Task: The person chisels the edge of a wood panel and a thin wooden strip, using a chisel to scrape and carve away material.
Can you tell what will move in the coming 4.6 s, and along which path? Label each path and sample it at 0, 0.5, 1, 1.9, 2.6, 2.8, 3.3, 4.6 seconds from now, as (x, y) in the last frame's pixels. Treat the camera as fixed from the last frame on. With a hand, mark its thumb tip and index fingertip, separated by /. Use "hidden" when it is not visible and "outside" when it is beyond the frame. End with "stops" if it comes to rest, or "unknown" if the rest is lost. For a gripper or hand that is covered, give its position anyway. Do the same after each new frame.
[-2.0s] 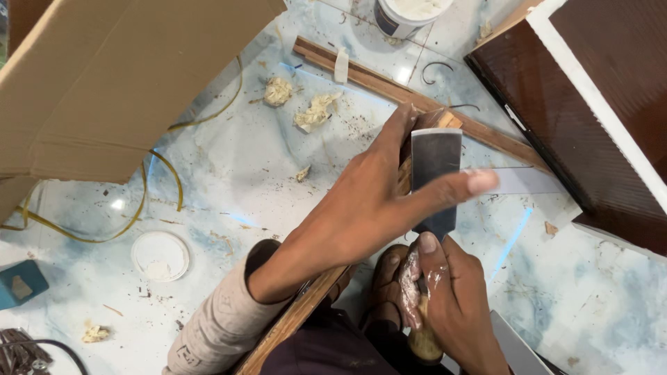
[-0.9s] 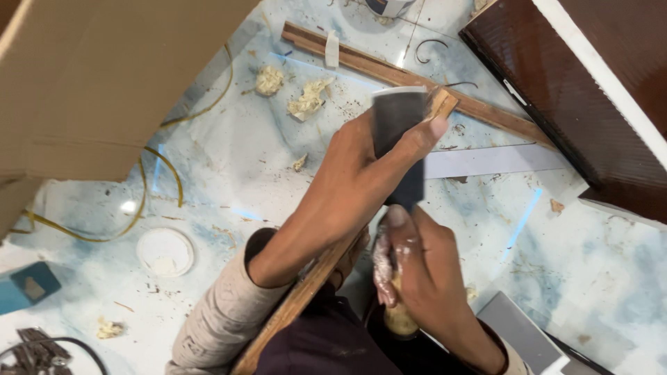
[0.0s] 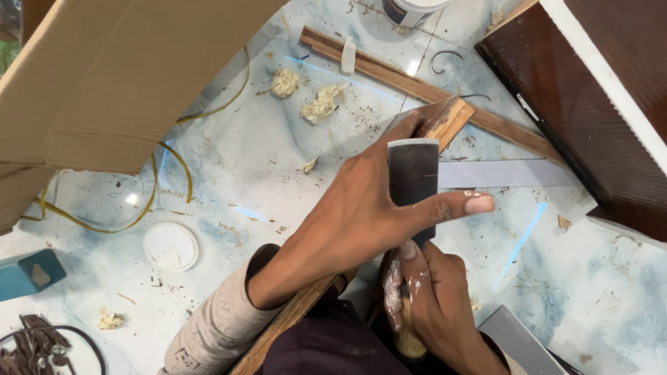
wide chisel with wooden handle: (414, 233) (423, 227) (424, 203) (440, 231) (432, 226) (442, 222) (425, 224) (468, 219)
brown laminated wood panel: (325, 281) (326, 282) (320, 296) (359, 238) (345, 255) (345, 250) (343, 263) (342, 182)
left hand: (474, 210)/(422, 122) (454, 177)/(405, 116) (464, 202)/(426, 112) (447, 224)/(426, 106) (436, 188)/(428, 109) (419, 160)/(420, 111) (435, 191)/(417, 111) (392, 112)/(397, 9)
right hand: (407, 244)/(397, 287) (417, 239)/(405, 277) (414, 233)/(394, 263) (436, 244)/(416, 236) (459, 249)/(409, 220) (444, 242)/(416, 208) (409, 241)/(413, 236) (454, 241)/(451, 224)

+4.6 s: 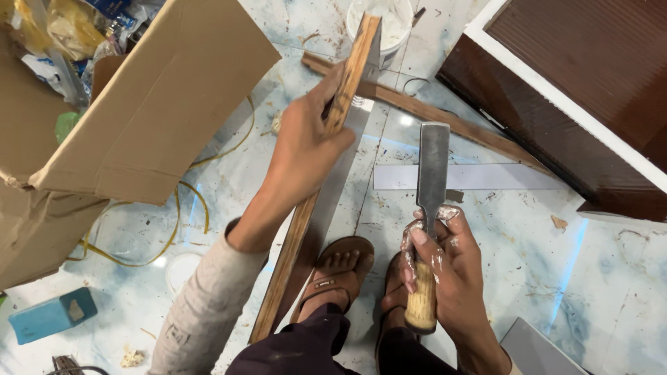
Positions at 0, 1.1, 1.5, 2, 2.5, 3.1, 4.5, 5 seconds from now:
wide chisel with wooden handle: (428, 214) (469, 218) (484, 199) (473, 170) (471, 193) (474, 235) (472, 215) (476, 228)
brown laminated wood panel: (318, 193) (403, 170) (397, 213) (422, 196) (428, 192) (413, 238) (418, 227) (412, 240)
left hand: (347, 134)/(338, 63) (422, 74)/outside (419, 192)/(397, 102) (429, 131)/(426, 81) (442, 27)/outside (459, 203)/(528, 143) (488, 132)/(499, 143) (477, 128)/(495, 143)
right hand: (418, 233)/(416, 221) (458, 227)/(457, 219) (474, 202)/(468, 197) (447, 183)/(454, 174) (423, 234)/(457, 198) (420, 243)/(441, 222) (427, 240)/(473, 220) (433, 247)/(468, 243)

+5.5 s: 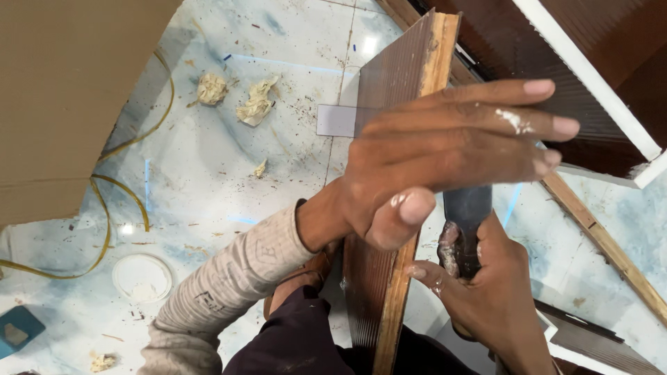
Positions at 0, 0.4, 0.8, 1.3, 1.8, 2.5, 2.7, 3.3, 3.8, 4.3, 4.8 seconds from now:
wide chisel with wooden handle: (466, 217) (461, 235) (463, 232) (470, 267) (465, 245) (462, 259) (463, 257) (468, 264) (452, 279) (464, 280) (452, 250)
brown laminated wood panel: (391, 250) (392, 212) (396, 209) (400, 208) (404, 195) (409, 195) (410, 191) (407, 190) (409, 187) (408, 167) (413, 154)
left hand: (425, 180)/(527, 180) (480, 257)/(531, 197) (475, 240)/(506, 215) (489, 229)/(493, 209) (504, 253)/(576, 209) (496, 252)/(546, 227) (511, 251)/(541, 230) (490, 257)/(504, 230) (480, 286)/(557, 233) (493, 290)/(495, 256) (490, 274)/(499, 238)
right hand: (411, 269)/(447, 233) (433, 256)/(460, 220) (433, 258)/(454, 230) (435, 259)/(446, 249) (431, 267)/(445, 241) (427, 279)/(450, 261) (426, 280)/(449, 251) (427, 292)/(451, 265) (413, 280)/(427, 259) (439, 287)/(451, 268) (439, 283)/(441, 277)

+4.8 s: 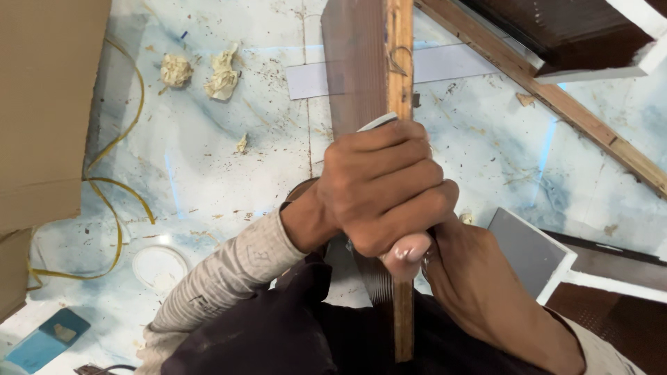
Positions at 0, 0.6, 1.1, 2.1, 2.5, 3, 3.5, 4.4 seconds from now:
wide chisel with wooden handle: (417, 208) (440, 205) (440, 239) (421, 248) (434, 220) (439, 223) (439, 184) (434, 189)
brown laminated wood panel: (377, 115) (385, 155) (381, 135) (374, 136) (376, 161) (377, 172) (375, 105) (365, 65)
left hand: (415, 224)/(444, 185) (383, 241)/(477, 163) (449, 263)/(483, 194) (398, 266)/(400, 213) (399, 245)/(452, 165) (420, 92)/(463, 58) unknown
right hand: (424, 245)/(427, 239) (432, 214)/(412, 214) (395, 305)/(420, 211) (389, 287)/(412, 222) (384, 293)/(426, 207) (385, 285)/(420, 207) (383, 240)/(422, 191) (382, 241)/(432, 185)

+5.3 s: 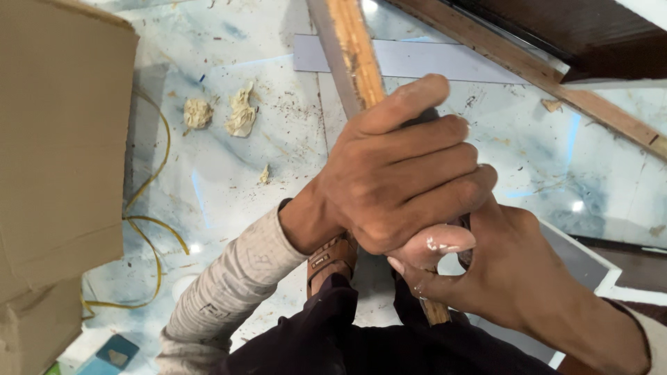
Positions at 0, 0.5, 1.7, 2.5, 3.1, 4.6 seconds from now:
wide chisel with wooden handle: (459, 214) (449, 207) (429, 206) (437, 224) (422, 234) (454, 238)
brown laminated wood panel: (367, 104) (366, 104) (356, 120) (355, 127) (357, 117) (362, 143)
left hand: (450, 228)/(483, 171) (483, 256)/(461, 183) (369, 285)/(459, 154) (414, 314)/(429, 204) (423, 319)/(437, 184) (425, 363)/(453, 227)
right hand: (405, 276)/(448, 221) (428, 273)/(440, 258) (388, 276)/(425, 204) (400, 281)/(430, 208) (394, 280)/(409, 222) (424, 307)/(454, 238)

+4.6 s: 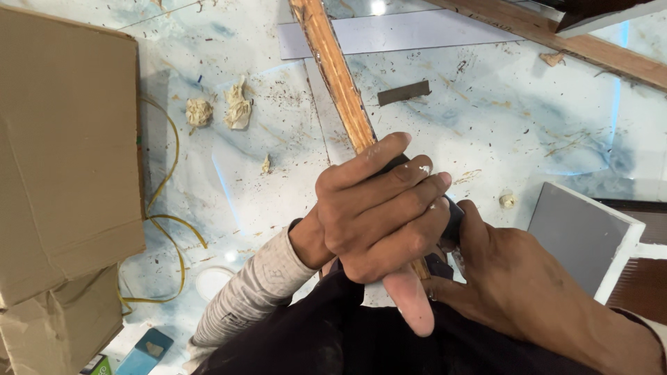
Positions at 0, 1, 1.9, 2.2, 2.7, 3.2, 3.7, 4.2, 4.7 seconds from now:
wide chisel with wooden handle: (450, 219) (452, 244) (450, 215) (448, 221) (443, 224) (450, 226) (455, 218) (456, 201) (470, 166)
brown laminated wood panel: (360, 130) (367, 124) (372, 121) (368, 121) (367, 127) (364, 128) (364, 104) (366, 108) (365, 97)
left hand: (403, 342)/(434, 205) (395, 339)/(470, 197) (462, 335)/(467, 222) (473, 323)/(461, 229) (459, 347)/(463, 218) (451, 360)/(444, 233) (423, 310)/(485, 154) (428, 194)/(434, 85) (416, 110)/(412, 12)
right hand: (431, 292)/(461, 221) (418, 278)/(456, 229) (452, 261)/(458, 254) (451, 258)/(466, 245) (444, 263)/(460, 229) (447, 271)/(456, 226) (438, 258)/(456, 229) (438, 233)/(459, 214) (426, 199)/(469, 191)

